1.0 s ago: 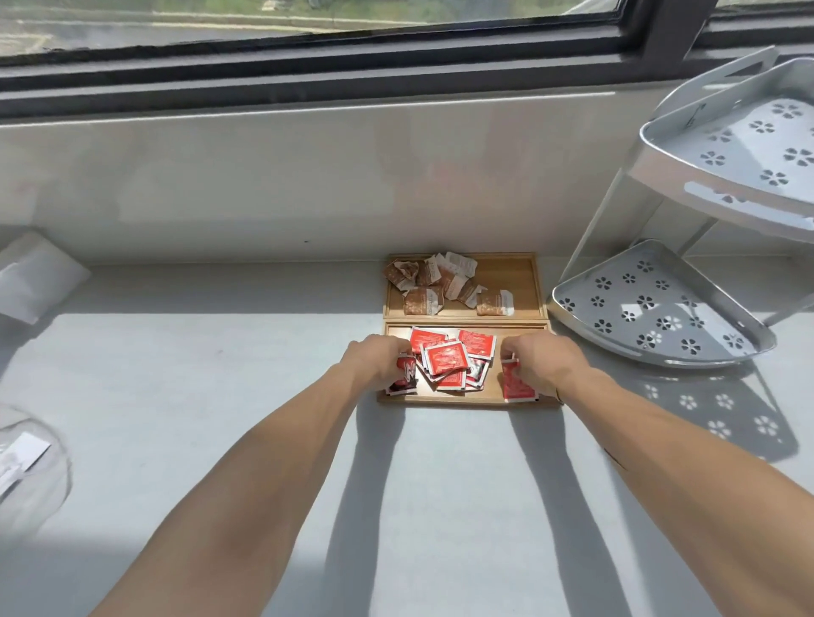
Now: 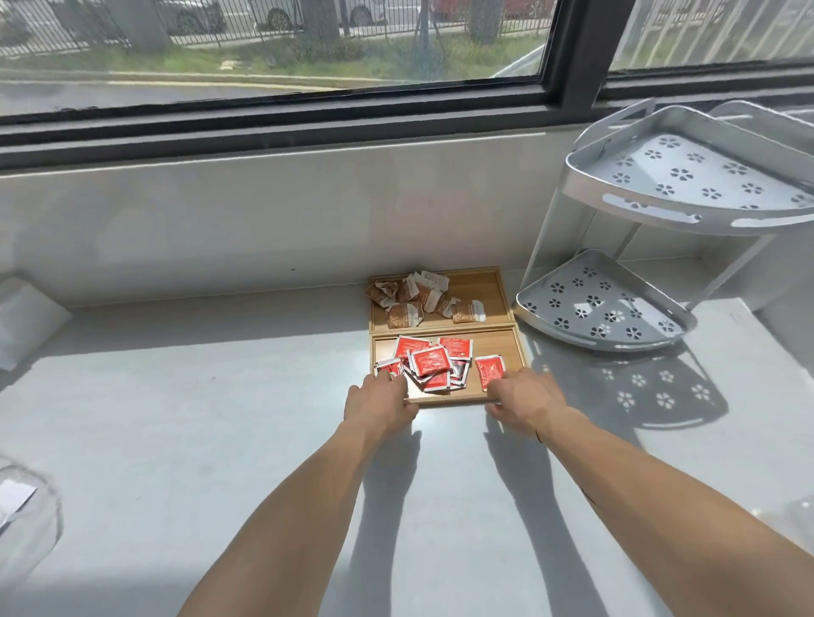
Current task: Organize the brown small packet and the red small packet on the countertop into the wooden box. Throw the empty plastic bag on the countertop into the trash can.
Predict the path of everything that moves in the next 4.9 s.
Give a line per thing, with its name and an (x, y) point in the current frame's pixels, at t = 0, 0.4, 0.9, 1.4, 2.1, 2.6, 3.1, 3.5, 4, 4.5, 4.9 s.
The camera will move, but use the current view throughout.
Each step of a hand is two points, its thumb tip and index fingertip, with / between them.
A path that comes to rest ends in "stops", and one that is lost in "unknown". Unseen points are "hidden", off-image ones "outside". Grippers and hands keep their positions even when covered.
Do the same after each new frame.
left hand: (413, 406)/(402, 394) (470, 459)/(457, 440) (636, 509)/(616, 474) outside/(790, 521) (786, 528)/(769, 498) (784, 508)/(792, 507) outside outside outside outside outside
right hand: (491, 404)/(496, 395) (556, 465)/(550, 454) (784, 568)/(758, 548) outside outside outside outside outside outside outside outside

